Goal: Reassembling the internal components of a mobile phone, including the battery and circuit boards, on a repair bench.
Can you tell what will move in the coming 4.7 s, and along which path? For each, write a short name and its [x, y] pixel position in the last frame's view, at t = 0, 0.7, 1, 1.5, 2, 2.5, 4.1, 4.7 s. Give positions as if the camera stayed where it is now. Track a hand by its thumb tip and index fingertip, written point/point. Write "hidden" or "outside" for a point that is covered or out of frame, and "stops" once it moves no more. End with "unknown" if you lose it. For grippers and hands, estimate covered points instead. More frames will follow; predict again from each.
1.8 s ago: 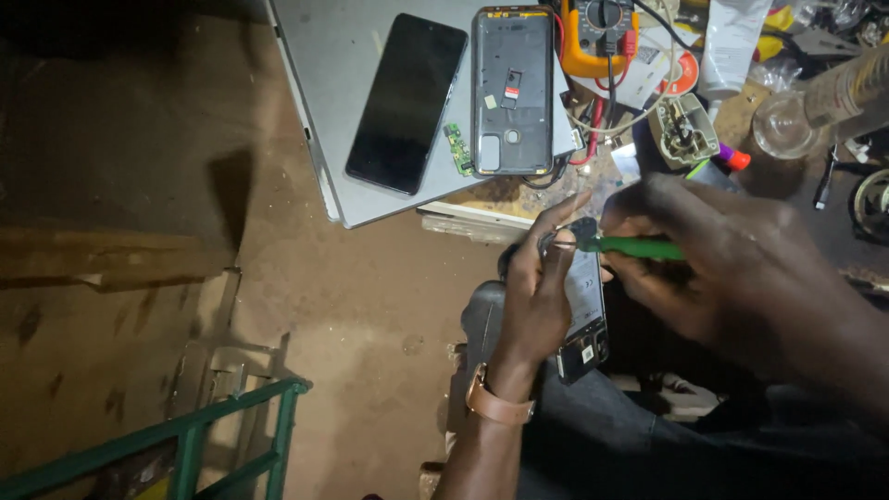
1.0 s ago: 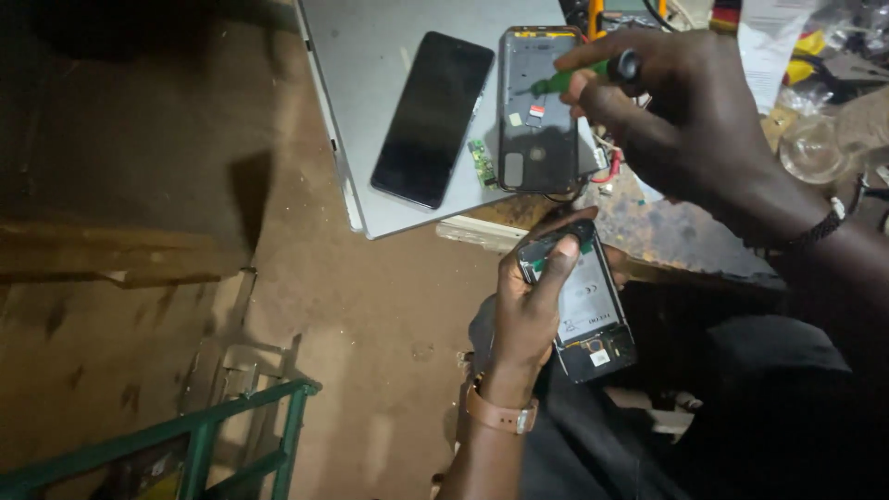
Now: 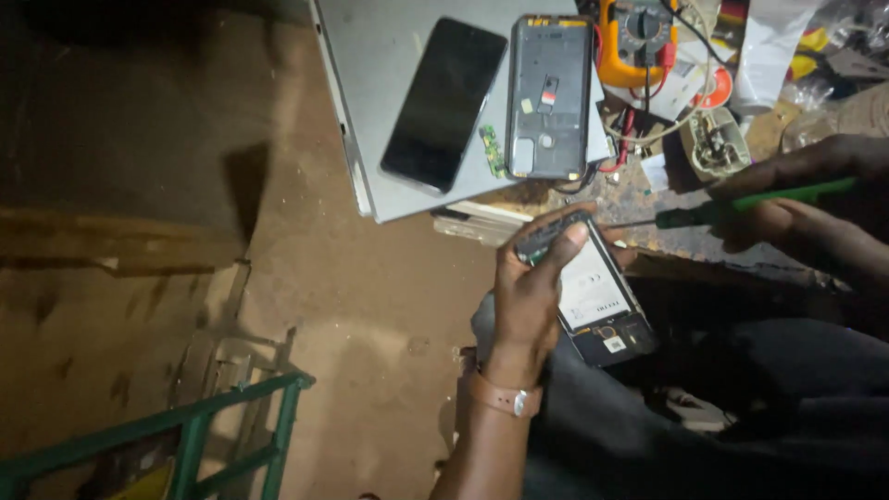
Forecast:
opened phone with exposed battery: [590, 287] [601, 297] [604, 299] [604, 299] [604, 301] [604, 302] [565, 270] [572, 277]
green screwdriver: [722, 210] [682, 156] [624, 200] [624, 200] [624, 200] [624, 200] [661, 247] [648, 240]
left hand: [582, 231]/[594, 211] [586, 253]/[575, 249] [593, 260]/[566, 260] [596, 255]/[563, 263] [593, 254]/[568, 264] [592, 256]/[575, 259] [543, 221]/[554, 201] [543, 226]/[552, 203]
right hand: [758, 203]/[719, 201] [670, 224]/[656, 197] [625, 249]/[619, 235] [619, 256]/[617, 246] [618, 256]/[615, 243] [617, 257]/[611, 248] [737, 247]/[684, 240] [696, 250]/[641, 230]

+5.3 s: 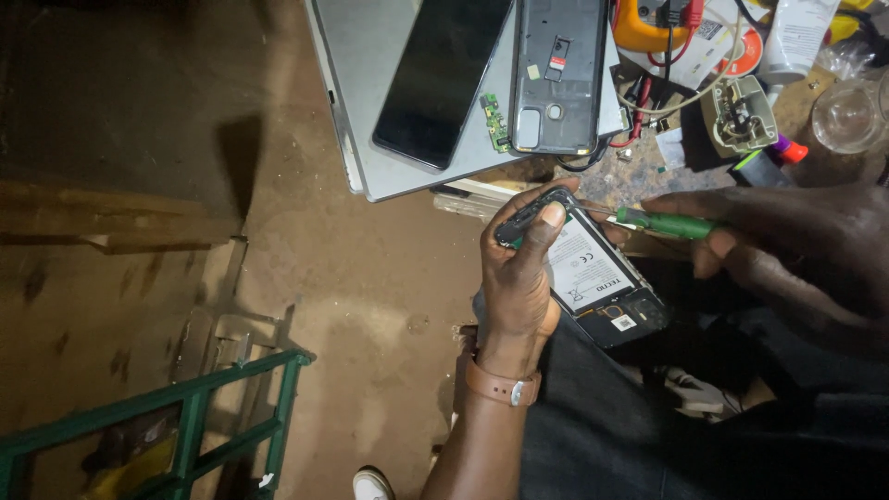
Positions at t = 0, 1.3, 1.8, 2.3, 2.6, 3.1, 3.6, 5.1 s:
opened phone with exposed battery: [586, 267] [579, 249] [584, 246] [584, 248] [584, 253] [588, 257] [594, 262] [580, 257]
green screwdriver: [664, 224] [657, 229] [639, 230] [658, 231] [651, 235] [659, 230] [665, 228] [658, 210]
left hand: [558, 210]/[569, 187] [567, 209]/[562, 179] [572, 209]/[569, 181] [569, 207]/[569, 179] [565, 209]/[566, 183] [573, 212]/[579, 191] [582, 213]/[588, 194] [559, 206]/[554, 189]
right hand: [723, 242]/[659, 200] [707, 291]/[656, 201] [673, 288]/[638, 224] [656, 265]/[675, 181] [696, 221]/[661, 205] [664, 244]/[674, 194] [649, 252]/[671, 185] [644, 238]/[673, 188]

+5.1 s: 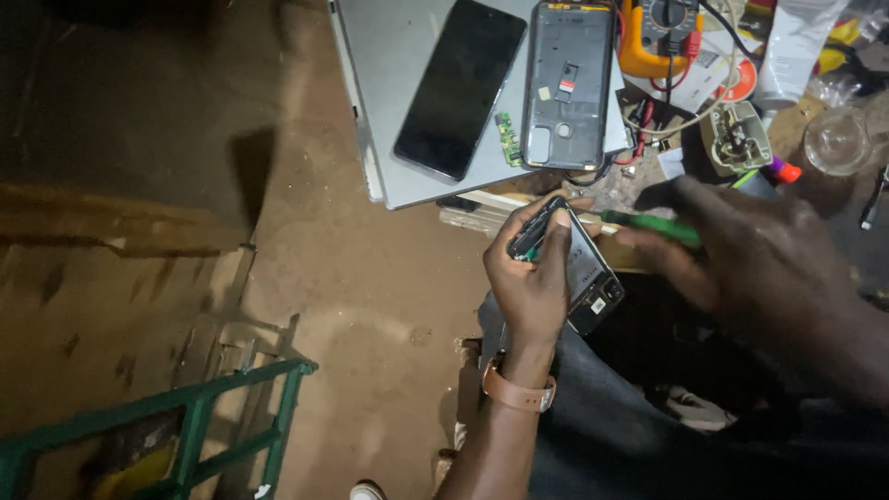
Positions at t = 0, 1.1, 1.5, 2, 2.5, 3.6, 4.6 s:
opened phone with exposed battery: [581, 267] [583, 276] [584, 293] [588, 293] [604, 300] [596, 295] [594, 271]
green screwdriver: [653, 225] [636, 4] [621, 12] [689, 116] [754, 216] [737, 163] [721, 231]
left hand: [561, 218]/[556, 204] [539, 222]/[559, 191] [529, 231]/[558, 189] [528, 225]/[592, 203] [538, 223]/[622, 207] [522, 219]/[595, 167] [545, 229]/[514, 194]
right hand: [640, 250]/[666, 204] outside/[650, 13] outside/[643, 33] unknown

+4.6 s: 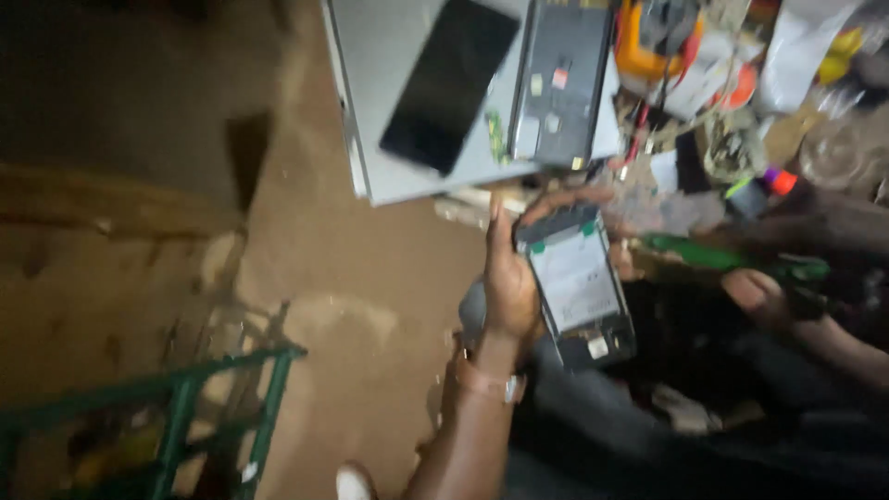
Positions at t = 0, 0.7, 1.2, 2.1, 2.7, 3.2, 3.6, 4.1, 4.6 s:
opened phone with exposed battery: [576, 286] [569, 299] [570, 304] [584, 314] [589, 316] [588, 317] [588, 318] [582, 316] [576, 306]
green screwdriver: [697, 254] [604, 302] [610, 298] [643, 281] [633, 279] [641, 277] [634, 276] [622, 281] [665, 216]
left hand: [530, 242]/[501, 206] [503, 212]/[606, 211] [521, 220]/[610, 220] [559, 231]/[624, 241] [576, 241]/[627, 240] [558, 236]/[623, 240] [624, 281]/[624, 239] [571, 242]/[611, 201] [527, 226]/[585, 186]
right hand: [740, 288]/[726, 245] [619, 336]/[585, 284] [631, 334]/[593, 278] [646, 306]/[651, 258] [630, 282]/[640, 246] [689, 242]/[645, 223] [619, 306]/[617, 246] [633, 285]/[625, 251] [673, 230]/[675, 195]

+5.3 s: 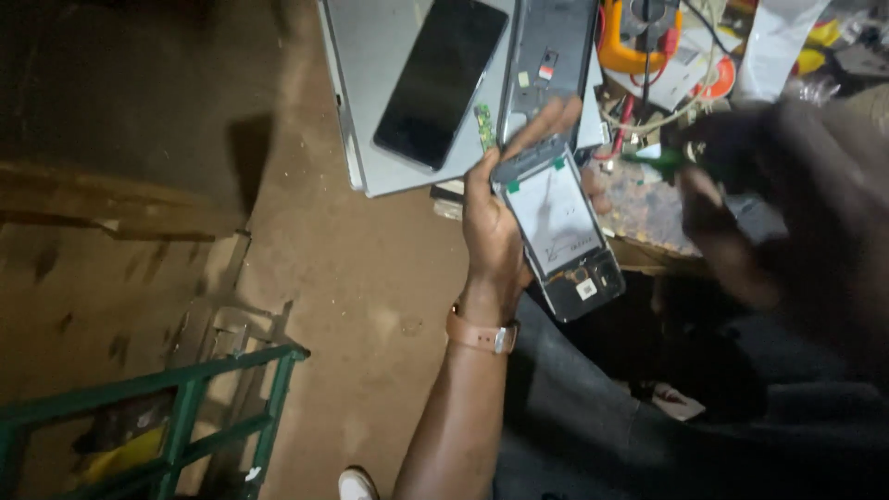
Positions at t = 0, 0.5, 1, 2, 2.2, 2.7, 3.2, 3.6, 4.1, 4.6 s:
opened phone with exposed battery: [558, 228] [552, 263] [547, 266] [573, 279] [574, 279] [573, 280] [568, 281] [564, 278] [565, 249] [584, 290]
green screwdriver: [692, 167] [650, 209] [642, 225] [667, 230] [669, 219] [664, 228] [668, 236] [664, 186] [637, 159] [633, 265]
left hand: [492, 148]/[561, 103] [493, 190]/[579, 170] [492, 194]/[578, 172] [527, 207]/[607, 195] [523, 207]/[598, 194] [525, 208]/[605, 194] [516, 208]/[595, 191] [502, 207]/[570, 163] [507, 172]/[562, 115] [536, 208]/[609, 160]
right hand: [705, 171]/[715, 153] [661, 221]/[668, 169] [656, 243]/[641, 199] [626, 267]/[667, 199] [692, 235]/[664, 192] [647, 247]/[657, 205] [662, 238]/[649, 202] [671, 200]/[675, 170] [656, 184]/[635, 151] [611, 269]/[607, 205]

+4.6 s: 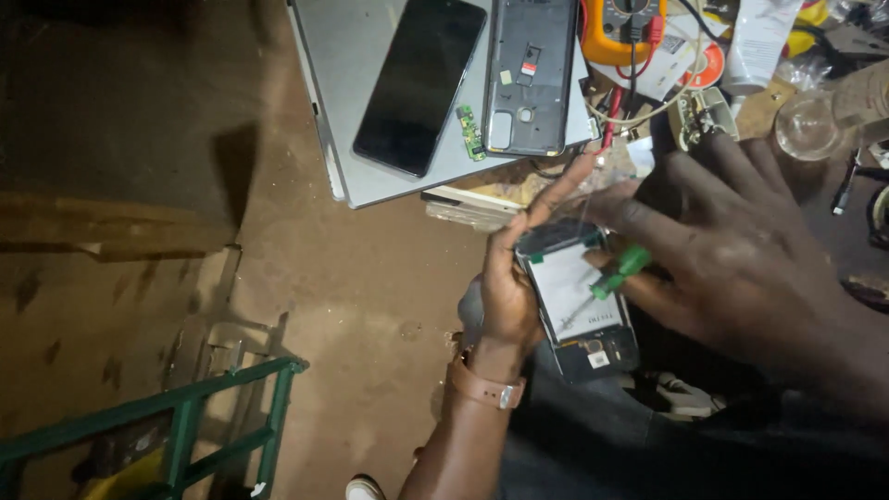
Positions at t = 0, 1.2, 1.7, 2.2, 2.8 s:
green screwdriver: [625, 268] [587, 287] [591, 286] [582, 285] [582, 286]
left hand: [520, 216]/[593, 160] [503, 211]/[601, 167] stops
right hand: [602, 272]/[594, 207] [582, 286]/[551, 243] [591, 285]/[539, 253] [606, 282]/[541, 254] [599, 289]/[556, 259]

